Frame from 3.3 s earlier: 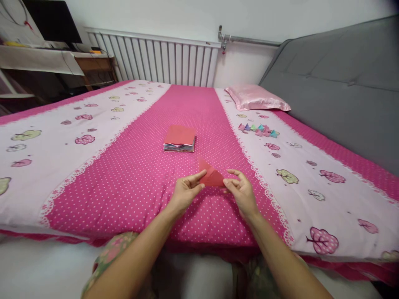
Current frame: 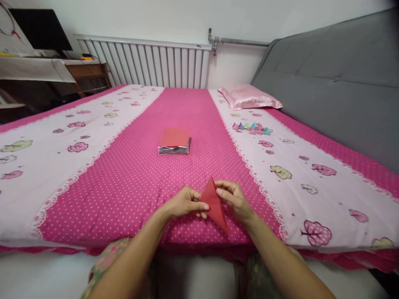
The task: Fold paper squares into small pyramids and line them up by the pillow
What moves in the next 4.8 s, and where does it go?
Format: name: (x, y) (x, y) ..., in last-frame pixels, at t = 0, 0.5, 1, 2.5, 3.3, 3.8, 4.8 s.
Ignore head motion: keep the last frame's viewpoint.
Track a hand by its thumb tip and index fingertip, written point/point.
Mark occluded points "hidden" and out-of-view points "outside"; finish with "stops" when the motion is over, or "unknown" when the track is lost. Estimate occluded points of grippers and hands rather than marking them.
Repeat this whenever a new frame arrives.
folded red origami paper: (214, 206) (212, 198) (214, 192) (208, 196) (208, 199) (209, 196) (209, 195)
left hand: (212, 209)/(209, 213) (212, 203)/(209, 207) (215, 199)/(213, 186) (206, 193)/(210, 185) (206, 202)/(208, 190) (204, 208)/(204, 195) (201, 201)/(206, 195)
right hand: (216, 191)/(209, 186) (211, 198)/(204, 189) (211, 191)/(206, 186) (209, 193)/(208, 190) (211, 198)/(204, 182) (216, 203)/(211, 189) (220, 198)/(212, 191)

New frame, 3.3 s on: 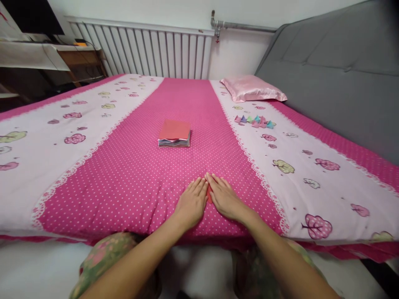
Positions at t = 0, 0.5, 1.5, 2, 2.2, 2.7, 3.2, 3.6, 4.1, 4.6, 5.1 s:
left hand: (206, 196)/(208, 183) (204, 201)/(205, 188) (202, 194)/(206, 188) (202, 191)/(207, 188) (202, 189)/(205, 189) (199, 187)/(198, 190) (195, 190)/(196, 189) (203, 187)/(198, 187) (200, 187)/(197, 188) (198, 191)/(195, 187) (198, 184)/(194, 190)
right hand: (211, 192)/(204, 176) (217, 196)/(212, 182) (221, 192)/(212, 185) (220, 195)/(214, 185) (219, 193)/(214, 185) (219, 186)/(216, 186) (219, 184)/(220, 189) (218, 183)/(220, 189) (209, 182)/(214, 185) (208, 182)/(217, 189) (207, 182)/(217, 190)

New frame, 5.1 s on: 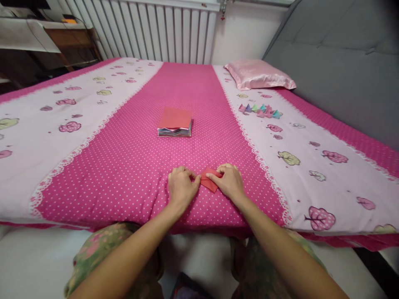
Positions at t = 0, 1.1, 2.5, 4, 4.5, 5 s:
left hand: (199, 175)/(195, 181) (217, 204)/(210, 179) (217, 202)/(212, 179) (217, 203)/(203, 181) (216, 203)/(201, 181) unknown
right hand: (208, 173)/(218, 181) (211, 174)/(217, 178) (221, 174)/(222, 174) (214, 178)/(210, 177) (213, 179)/(211, 177) (226, 179)/(222, 175)

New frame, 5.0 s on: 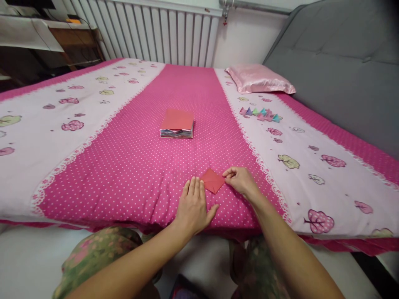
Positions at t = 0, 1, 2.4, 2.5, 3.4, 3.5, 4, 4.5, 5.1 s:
folded red origami paper: (212, 180) (211, 180) (205, 172) (202, 172) (216, 185) (216, 187) (209, 186) stops
right hand: (227, 180)/(223, 177) (216, 178)/(218, 177) (213, 178)/(217, 176) (211, 179)/(215, 178) (216, 184)/(221, 181) (216, 184)/(219, 181) (220, 189)/(212, 183) (217, 190)/(212, 185) (217, 187)/(211, 186)

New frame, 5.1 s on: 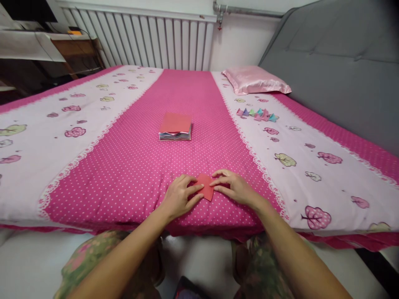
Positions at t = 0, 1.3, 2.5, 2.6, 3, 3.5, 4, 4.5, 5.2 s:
left hand: (202, 195)/(204, 187) (199, 185)/(200, 187) (191, 185)/(189, 189) (191, 185)/(189, 190) (191, 185)/(189, 190) (182, 185)/(185, 185) (218, 211)/(206, 184) stops
right hand: (215, 187)/(209, 186) (216, 180)/(212, 183) (212, 180)/(215, 185) (213, 180)/(216, 185) (205, 179)/(213, 184) (206, 179)/(212, 184) (206, 180)/(212, 183) (215, 181)/(215, 184) (215, 180)/(217, 185)

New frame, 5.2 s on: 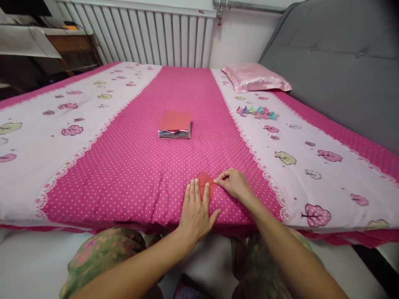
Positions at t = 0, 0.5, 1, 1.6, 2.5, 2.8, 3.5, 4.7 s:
folded red origami paper: (206, 184) (206, 183) (206, 183) (208, 184) (202, 186) (200, 184) (202, 185) (197, 183)
right hand: (215, 179)/(217, 184) (217, 179)/(217, 177) (210, 182)/(214, 179) (223, 180)/(218, 178) (207, 183)/(206, 183) (200, 185)/(207, 183) (208, 184)/(208, 184) (209, 179)/(203, 178)

